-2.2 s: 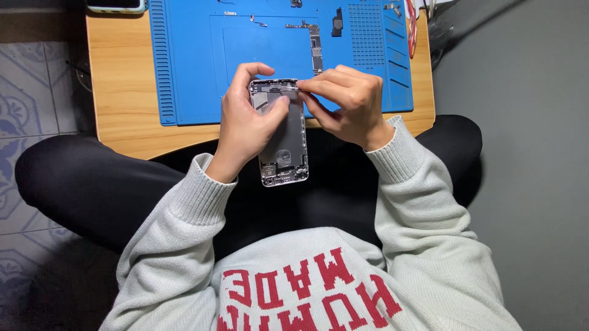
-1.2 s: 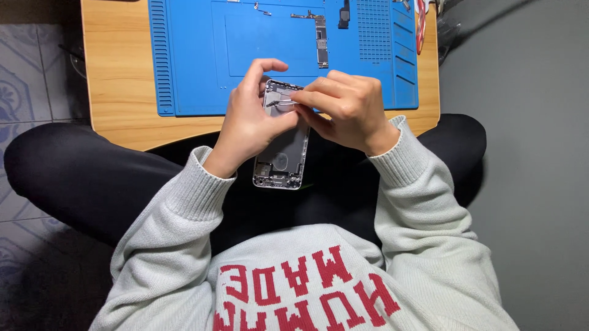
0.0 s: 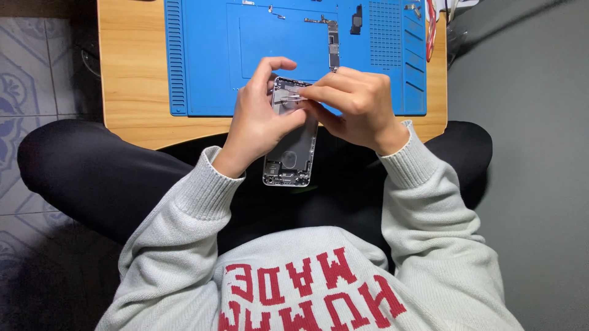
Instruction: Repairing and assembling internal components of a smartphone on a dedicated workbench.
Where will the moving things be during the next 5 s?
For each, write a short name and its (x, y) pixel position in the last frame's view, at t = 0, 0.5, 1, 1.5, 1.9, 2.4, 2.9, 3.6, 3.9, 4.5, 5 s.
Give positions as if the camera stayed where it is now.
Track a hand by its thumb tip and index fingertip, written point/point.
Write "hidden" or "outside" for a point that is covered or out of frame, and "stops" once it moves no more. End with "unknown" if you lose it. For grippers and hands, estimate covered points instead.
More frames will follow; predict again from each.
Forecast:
silver phone rear housing: (292, 133) (292, 135) (292, 136) (291, 138) (292, 139) (294, 135) (307, 143) (292, 119) stops
curved metal tweezers: (313, 97) (324, 101) (317, 103) (314, 106) (315, 105) (325, 97) (324, 113) (302, 82) (318, 76) (316, 94) (310, 95)
left hand: (304, 109)/(295, 71) (306, 111)/(293, 75) (304, 114)/(296, 77) (300, 117)/(298, 79) (302, 119)/(301, 83) (306, 112)/(296, 79) (306, 131)/(299, 85) (289, 106)/(279, 68) (288, 106)/(276, 68) (298, 102)/(276, 68) (293, 108)/(279, 70)
right hand: (302, 97)/(301, 93) (318, 97)/(316, 94) (306, 102)/(303, 100) (301, 105)/(299, 97) (301, 105)/(301, 99) (314, 96)/(315, 93) (307, 114)/(302, 110) (297, 85)/(294, 76) (318, 85)/(311, 77) (302, 97)/(303, 89) (302, 102)/(306, 90)

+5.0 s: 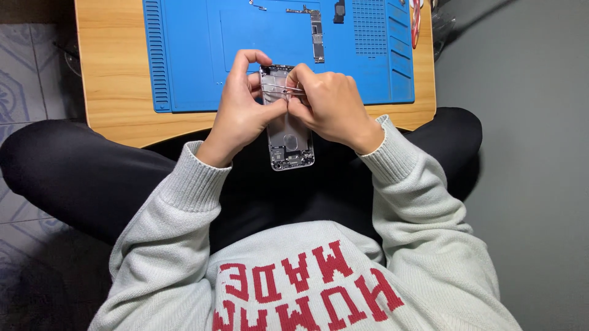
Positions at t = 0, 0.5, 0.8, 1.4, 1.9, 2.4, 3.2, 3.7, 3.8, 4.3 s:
silver phone rear housing: (287, 119) (288, 118) (287, 117) (292, 116) (297, 121) (297, 120) (259, 64) (245, 14) (246, 16) (245, 23)
curved metal tweezers: (302, 91) (301, 94) (302, 96) outside hidden hidden outside outside outside hidden
left hand: (285, 104)/(270, 67) (283, 106)/(270, 67) (284, 105)/(270, 67) (284, 104)/(271, 69) (287, 106)/(277, 69) (286, 107)/(277, 69) (264, 40)/(256, 16) (272, 4)/outside (272, 9)/outside (272, 18)/outside
right hand: (294, 98)/(297, 87) (295, 99)/(298, 88) (298, 105)/(299, 90) (320, 12)/(328, 9) outside outside outside outside outside outside

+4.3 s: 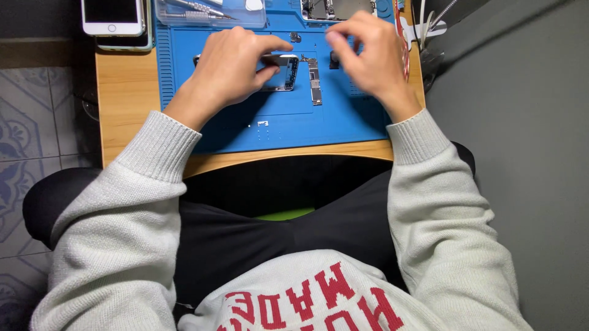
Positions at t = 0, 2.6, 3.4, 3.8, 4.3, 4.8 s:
silver phone rear housing: (248, 73) (265, 75) (254, 75) stops
left hand: (272, 67)/(286, 47) (266, 89)/(274, 92) (270, 87)/(274, 91) stops

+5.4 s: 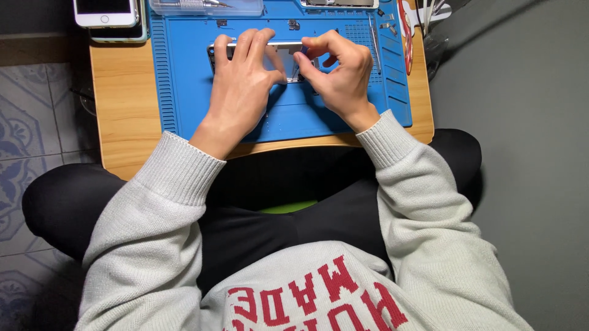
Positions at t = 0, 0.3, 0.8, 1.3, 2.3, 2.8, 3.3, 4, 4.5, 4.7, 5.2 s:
small blue screwdriver: (302, 53) (300, 55) (295, 56) (298, 57) (303, 55) (301, 57) (301, 56) (307, 57) (319, 48) (318, 49) (323, 45)
left hand: (275, 73)/(277, 79) (278, 74)/(280, 81) (282, 76)/(281, 80) (277, 76)/(280, 80) (279, 78)/(284, 84) (277, 79)/(284, 82) (277, 79)/(283, 83) (267, 75)/(272, 73) (263, 82)/(277, 62) (265, 83)/(279, 67) (264, 81)/(275, 63)
right hand: (297, 52)/(304, 45) (299, 55)/(300, 43) (297, 56)/(296, 39) (297, 55)/(296, 45) (300, 55)/(297, 42) (301, 54)/(298, 41) (300, 55)/(296, 42) (305, 60)/(302, 46) (314, 51)/(316, 37) (313, 52)/(315, 37) (322, 43)/(328, 41)

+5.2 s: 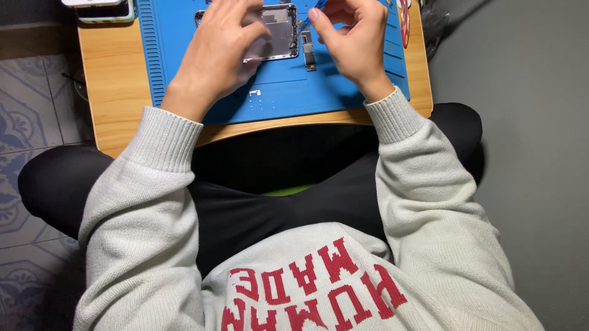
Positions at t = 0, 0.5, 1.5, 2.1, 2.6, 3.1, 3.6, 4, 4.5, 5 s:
silver phone rear housing: (248, 34) (252, 47) (260, 54) stops
curved metal tweezers: (369, 18) (369, 18) (369, 18) (369, 18) (369, 18) (369, 18) (374, 5) outside outside outside
small blue screwdriver: (313, 13) (319, 11) (308, 17) (302, 16) outside outside stops
left hand: (254, 57)/(264, 36) (251, 68)/(258, 52) (277, 45)/(277, 48) (271, 39)/(274, 45) (274, 49)/(272, 49) (276, 40)/(270, 41) (273, 36)/(276, 37) stops
right hand: (311, 11)/(318, 10) outside (309, 11)/outside (310, 7)/outside outside outside (370, 13)/(372, 5) outside (316, 3)/(314, 5) (314, 8)/(310, 12)

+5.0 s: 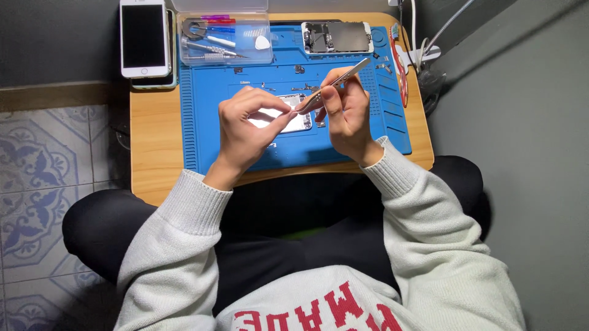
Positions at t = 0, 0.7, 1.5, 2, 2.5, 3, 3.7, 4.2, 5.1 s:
curved metal tweezers: (334, 85) (333, 85) (331, 85) (333, 59) (293, 29) (295, 31) (305, 32) (388, 67) hidden
tiny silver phone part: (295, 111) (297, 114) (295, 113) (298, 76) hidden hidden hidden hidden hidden
left hand: (292, 110)/(291, 110) (293, 112)/(294, 110) (298, 114)/(290, 112) (281, 107)/(277, 87) (273, 128)/(265, 107) (270, 131)/(268, 108) (271, 133)/(271, 120) (272, 128)/(273, 117) (275, 119)/(283, 122)
right hand: (326, 91)/(322, 91) (320, 90)/(315, 91) (319, 87)/(319, 89) (325, 60)/(325, 61) (293, 33)/(295, 38) (295, 34)/(298, 39) (307, 33)/(309, 38) (382, 58)/(378, 55) (367, 70)/(365, 59)

